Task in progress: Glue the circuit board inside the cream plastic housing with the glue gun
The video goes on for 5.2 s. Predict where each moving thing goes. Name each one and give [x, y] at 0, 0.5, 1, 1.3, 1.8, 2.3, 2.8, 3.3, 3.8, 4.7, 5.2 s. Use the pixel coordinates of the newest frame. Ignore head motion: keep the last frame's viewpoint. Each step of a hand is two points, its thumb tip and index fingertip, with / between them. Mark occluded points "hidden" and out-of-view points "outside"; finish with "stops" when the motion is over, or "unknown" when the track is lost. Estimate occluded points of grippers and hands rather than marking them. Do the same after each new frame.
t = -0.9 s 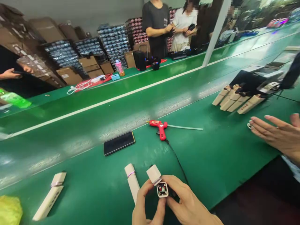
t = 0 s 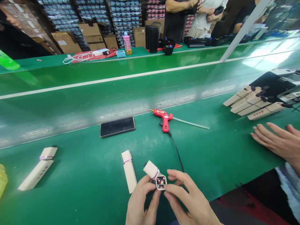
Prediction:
cream plastic housing with wired cap: [159, 180] [158, 179] [160, 182] [159, 180] [159, 182] [160, 189] [162, 193] [159, 191] [157, 189] [156, 189] [158, 197]
left hand: [155, 191]/[158, 189] [152, 194]/[159, 185] [153, 192]/[156, 186] [160, 188]/[154, 176] [155, 188]/[157, 181] [157, 197]/[157, 183] [153, 198]/[156, 185] [155, 194]/[157, 183] [153, 201]/[153, 182] [154, 205]/[161, 192] [155, 204]/[165, 191]
right hand: [174, 190]/[164, 187] [174, 192]/[161, 185] [174, 188]/[167, 181] [159, 160]/[152, 158] [165, 164]/[161, 155] [172, 168]/[163, 160] [172, 169]/[165, 165] [163, 180]/[161, 164] [169, 179]/[155, 174] unknown

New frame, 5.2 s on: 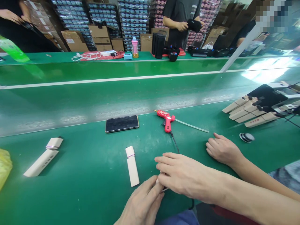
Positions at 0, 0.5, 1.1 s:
left hand: [159, 193]/[169, 181] [161, 193]/[174, 180] [158, 191]/[162, 177]

